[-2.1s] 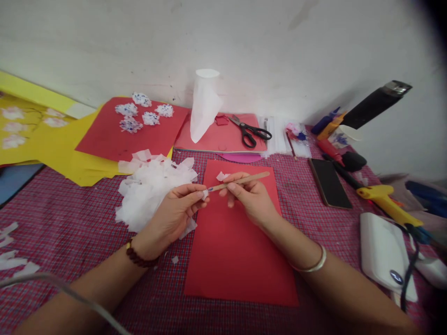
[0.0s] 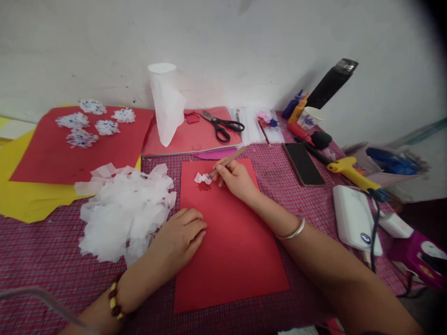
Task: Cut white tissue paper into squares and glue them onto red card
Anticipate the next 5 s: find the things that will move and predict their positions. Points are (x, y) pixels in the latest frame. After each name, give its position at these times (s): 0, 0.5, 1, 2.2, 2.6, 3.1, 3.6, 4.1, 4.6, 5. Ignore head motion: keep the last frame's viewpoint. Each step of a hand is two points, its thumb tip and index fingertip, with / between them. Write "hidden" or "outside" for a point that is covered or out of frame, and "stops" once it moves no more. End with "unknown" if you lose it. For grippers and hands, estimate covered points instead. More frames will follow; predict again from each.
wooden craft stick: (228, 163) (228, 163) (228, 161) (215, 181) (213, 182) (213, 184) (211, 187) (210, 190) (207, 194) (213, 197)
ragged white tissue piece: hidden hidden hidden (179, 199) (176, 200) (176, 201) (175, 201) (182, 210) (183, 210) (204, 215)
left hand: (202, 228)/(208, 231) (203, 229)/(208, 232) (167, 208)/(171, 210) (176, 198)/(171, 201) (165, 193)/(166, 193) (169, 204)/(166, 190) (171, 200)/(165, 195) (181, 211)/(177, 211) (174, 217)/(179, 214) (189, 226)/(197, 210)
right hand: (214, 164)/(216, 170) (217, 164)/(217, 170) (216, 163)/(218, 169) (201, 184)/(200, 188) (202, 183)/(200, 187) (200, 185)/(197, 188) (195, 192)/(195, 192) (191, 196)/(189, 205) (195, 197)/(192, 200) (210, 193)/(209, 199)

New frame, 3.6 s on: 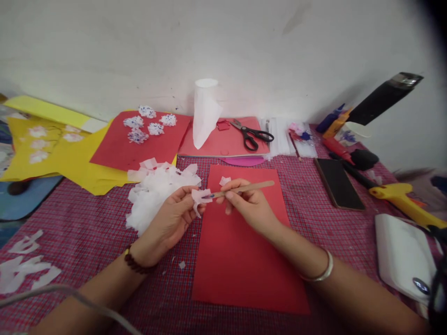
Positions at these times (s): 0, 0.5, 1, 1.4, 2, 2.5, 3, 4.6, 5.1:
wooden craft stick: (240, 190) (239, 192) (235, 196) (239, 200) (270, 167) (261, 170) (250, 175) (242, 159) (243, 159)
ragged white tissue piece: (200, 198) (206, 207) (207, 208) (226, 216) (244, 172) (230, 179) stops
left hand: (201, 196)/(196, 191) (210, 207)/(206, 206) (202, 211)/(208, 209) (212, 222)/(222, 209) (224, 187)/(219, 187) (223, 180)/(224, 184) (225, 178)/(225, 181) (216, 178)/(218, 182) (222, 177)/(219, 179)
right hand: (225, 192)/(224, 192) (221, 195)/(218, 202) (224, 196)/(220, 199) (237, 195)/(235, 201) (263, 165)/(262, 167) (247, 171)/(247, 174) (238, 177)/(236, 182) (238, 154)/(241, 161) (239, 153)/(243, 159)

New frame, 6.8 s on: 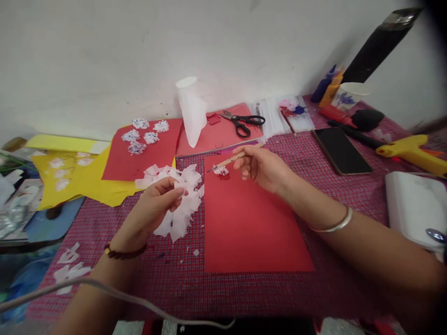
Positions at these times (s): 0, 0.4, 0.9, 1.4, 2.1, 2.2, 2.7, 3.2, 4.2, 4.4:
wooden craft stick: (234, 158) (240, 179) (245, 184) (248, 186) (249, 188) (249, 187) (250, 187) (248, 189) (247, 189) (248, 195)
white tissue square: hidden hidden hidden hidden (214, 196) (212, 197) (212, 197) (216, 200) (217, 203) (223, 209)
left hand: (187, 189)/(179, 192) (174, 188)/(176, 185) (203, 188)/(201, 191) (182, 174)/(179, 178) (215, 200)/(212, 192) (213, 200)/(212, 192) (214, 195)/(208, 200) (219, 199)/(213, 202) (216, 201)/(217, 201) (218, 214)/(225, 213)
right hand: (242, 149)/(235, 153) (244, 169)/(238, 175) (250, 175)/(244, 181) (253, 174)/(250, 181) (252, 182)/(246, 185) (253, 181)/(246, 185) (257, 179)/(249, 184) (250, 183)/(243, 188) stops

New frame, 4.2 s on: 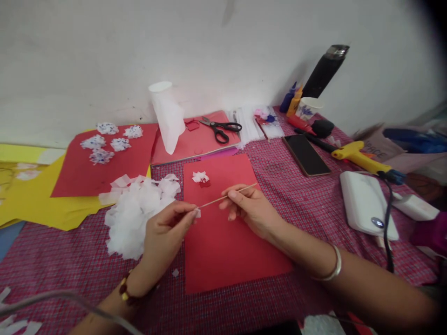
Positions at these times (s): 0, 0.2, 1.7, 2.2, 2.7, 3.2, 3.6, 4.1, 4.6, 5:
wooden craft stick: (227, 196) (228, 202) hidden (224, 168) (227, 176) (229, 174) (225, 181) (222, 184) stops
white tissue square: (198, 213) (204, 219) (204, 177) hidden hidden hidden hidden hidden hidden hidden
white tissue square: hidden hidden hidden hidden hidden (169, 202) (192, 197) (192, 199) (193, 203) (192, 199)
left hand: (196, 212)/(197, 211) (198, 225)/(206, 224) (213, 230)/(219, 235) (220, 254)/(224, 255) (160, 220)/(169, 214) (171, 198)/(169, 204) (200, 204)/(197, 200) (201, 206)/(199, 204) (191, 208)/(198, 202) (188, 205)/(195, 200)

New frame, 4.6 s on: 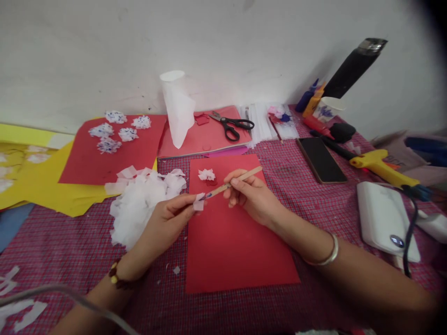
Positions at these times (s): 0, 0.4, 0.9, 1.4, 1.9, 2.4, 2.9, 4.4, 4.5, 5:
wooden craft stick: (231, 184) (230, 186) (227, 191) (247, 163) (237, 165) (240, 163) (243, 166) (243, 166) (234, 174) (223, 185)
white tissue square: (199, 202) (199, 198) (196, 205) (224, 172) (217, 172) (215, 174) hidden hidden hidden hidden
white tissue square: hidden hidden hidden hidden hidden hidden hidden (170, 185) (179, 193) (188, 197)
left hand: (197, 207)/(205, 201) (194, 204)/(202, 200) (198, 208)/(203, 211) (218, 231)/(227, 231) (218, 230)/(229, 230) (218, 230)/(228, 230) (215, 233)/(219, 233) (170, 188)/(170, 192) (176, 192)/(176, 195) (188, 199)/(189, 201)
right hand: (230, 179)/(227, 182) (227, 181)/(221, 189) (229, 185)/(224, 191) (245, 156)/(243, 162) (233, 162)/(231, 170) (237, 158)/(234, 164) (241, 160)/(238, 165) (241, 161)/(237, 166) (235, 167)/(230, 172) (223, 180)/(216, 184)

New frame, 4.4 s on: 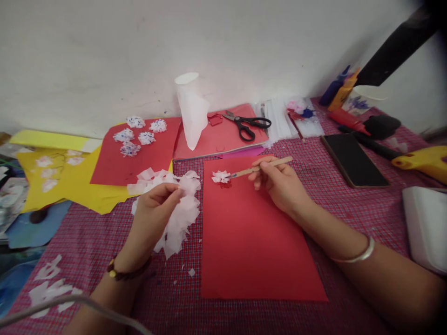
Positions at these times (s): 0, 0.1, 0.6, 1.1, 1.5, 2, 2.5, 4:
wooden craft stick: (260, 168) (250, 177) (239, 189) (237, 190) (239, 192) (251, 185) (260, 169) (265, 165)
white tissue square: (185, 187) (193, 196) (203, 200) (202, 204) (207, 204) (226, 205) (237, 176) hidden
left hand: (185, 191)/(185, 194) (191, 195)/(190, 197) (203, 202)/(203, 204) (204, 203)/(200, 204) (202, 212)/(207, 209) (217, 221)/(225, 211) (226, 231)/(236, 228) (188, 163)/(187, 168)
right hand: (258, 163)/(253, 168) (252, 170)/(246, 175) (239, 184)/(231, 188) (240, 183)/(234, 187) (238, 185)/(232, 196) (248, 180)/(246, 186) (254, 168)/(250, 170) (260, 161)/(258, 164)

